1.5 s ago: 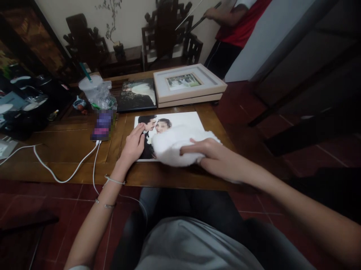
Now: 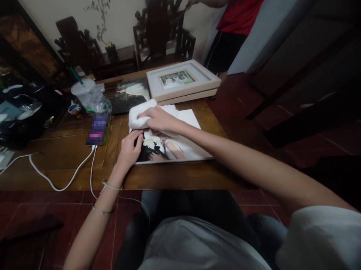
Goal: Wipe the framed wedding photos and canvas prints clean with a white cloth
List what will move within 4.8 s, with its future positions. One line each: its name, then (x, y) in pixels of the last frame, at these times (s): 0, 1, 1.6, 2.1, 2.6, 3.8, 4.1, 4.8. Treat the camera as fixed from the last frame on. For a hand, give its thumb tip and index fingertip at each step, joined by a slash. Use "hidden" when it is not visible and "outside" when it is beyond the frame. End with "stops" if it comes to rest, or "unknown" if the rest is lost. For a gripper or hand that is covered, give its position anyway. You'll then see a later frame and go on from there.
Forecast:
white fluffy cloth: (149, 115) (190, 135) (195, 145) (191, 125) (191, 125) (197, 142) (190, 153) (179, 137)
right hand: (148, 127)/(139, 128) (209, 153)/(191, 153) (216, 168)/(193, 166) (201, 131)/(185, 132) (202, 135)/(187, 137) (213, 158)/(196, 160) (212, 173)/(194, 177) (187, 155)/(171, 156)

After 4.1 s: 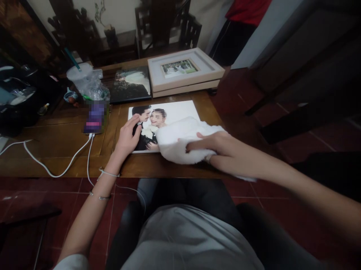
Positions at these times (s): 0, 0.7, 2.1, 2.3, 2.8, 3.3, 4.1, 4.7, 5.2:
white fluffy cloth: (188, 141) (178, 125) (174, 147) (168, 116) (171, 125) (173, 131) (176, 138) (159, 117) (176, 129)
left hand: (140, 126)/(143, 119) (139, 125)/(143, 119) (139, 125)/(143, 119) (139, 125)/(143, 119) (139, 125)/(143, 119) (139, 126)/(143, 119) (138, 124)/(143, 118) (127, 116)/(135, 111) (142, 124)/(143, 115)
right hand: (208, 160)/(190, 165) (184, 143)/(168, 145) (190, 169)/(168, 172) (175, 129)/(162, 134) (171, 147)/(153, 145) unknown

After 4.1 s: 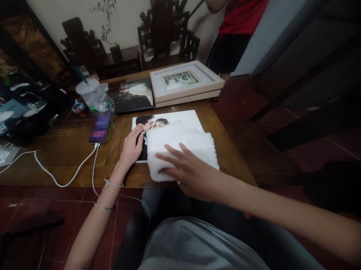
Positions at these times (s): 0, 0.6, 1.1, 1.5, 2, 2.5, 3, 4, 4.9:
white fluffy cloth: (180, 149) (163, 128) (180, 141) (156, 114) (178, 113) (201, 159) (190, 110) (185, 119) (188, 142)
left hand: (142, 135)/(147, 129) (133, 128)/(139, 122) (146, 135)/(148, 126) (146, 135)/(150, 131) (146, 136)/(150, 131) (145, 137)/(148, 130) stops
right hand: (181, 177)/(158, 172) (158, 148)/(143, 142) (190, 160)/(169, 159) (154, 124)/(144, 128) (181, 118)/(169, 118) (220, 185)/(193, 183) (193, 111)/(182, 109) (193, 123)/(180, 125) (201, 158)/(179, 158)

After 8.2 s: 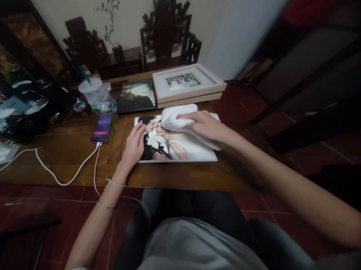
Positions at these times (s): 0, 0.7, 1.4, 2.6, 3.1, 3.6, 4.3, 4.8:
white fluffy cloth: (184, 120) (193, 152) (161, 114) (332, 107) (271, 135) (240, 120) (210, 139) (209, 138)
white wedding portrait print with yellow stand: (171, 137) (171, 137) (171, 137) (220, 104) (191, 130) (176, 143) (171, 143) (171, 141)
left hand: (143, 134)/(149, 126) (147, 137)/(150, 128) (147, 137)/(152, 130) (163, 139)/(148, 129) (141, 129)/(142, 134) (142, 129)/(140, 135) (152, 138)/(145, 136) (151, 143)/(141, 137)
right hand: (188, 126)/(172, 125) (210, 178)/(182, 177) (155, 125)/(146, 127) (242, 116)/(270, 122) (264, 127)/(287, 122) (250, 144)/(232, 138) (218, 158)/(193, 155) (214, 157)/(189, 155)

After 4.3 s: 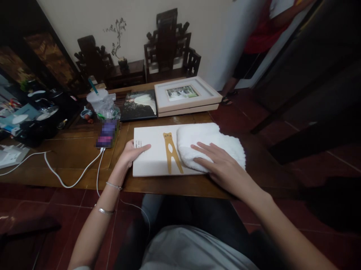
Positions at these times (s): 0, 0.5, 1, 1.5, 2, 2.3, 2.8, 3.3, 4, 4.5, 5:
white fluffy cloth: (206, 147) (206, 146) (204, 147) (204, 146) (203, 146) (201, 143) (199, 142) (200, 141) (204, 157) (190, 124) (207, 165)
left hand: (153, 145)/(146, 142) (151, 149)/(142, 144) (150, 149)/(143, 147) (152, 147)/(150, 137) (152, 147)/(148, 136) (151, 147)/(147, 137) (149, 147)/(147, 137) (149, 147)/(148, 135) (148, 146)/(148, 136) stops
right hand: (215, 165)/(192, 161) (212, 165)/(187, 161) (207, 165)/(184, 160) (207, 164)/(184, 160) (205, 164)/(184, 160) (210, 164)/(186, 159) (207, 161)/(189, 160) (207, 159)/(190, 160) (225, 182)/(195, 178) (195, 138)/(178, 136) (229, 187)/(197, 185)

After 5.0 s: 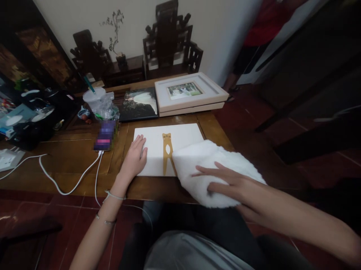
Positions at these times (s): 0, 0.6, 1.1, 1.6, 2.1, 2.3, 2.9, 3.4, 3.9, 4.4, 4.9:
white fluffy cloth: (214, 172) (195, 127) (207, 160) (204, 143) (200, 141) (193, 129) (191, 162) (180, 136) (180, 157) (175, 139) (172, 145)
right hand: (240, 198)/(205, 195) (201, 141)/(183, 139) (228, 183)/(197, 175) (209, 165)/(187, 160) (208, 158)/(186, 154) (188, 142)/(172, 136) (202, 184)/(175, 177) (179, 153)/(161, 149) (184, 175)/(162, 168) (173, 156)/(156, 153) (170, 159)/(155, 158)

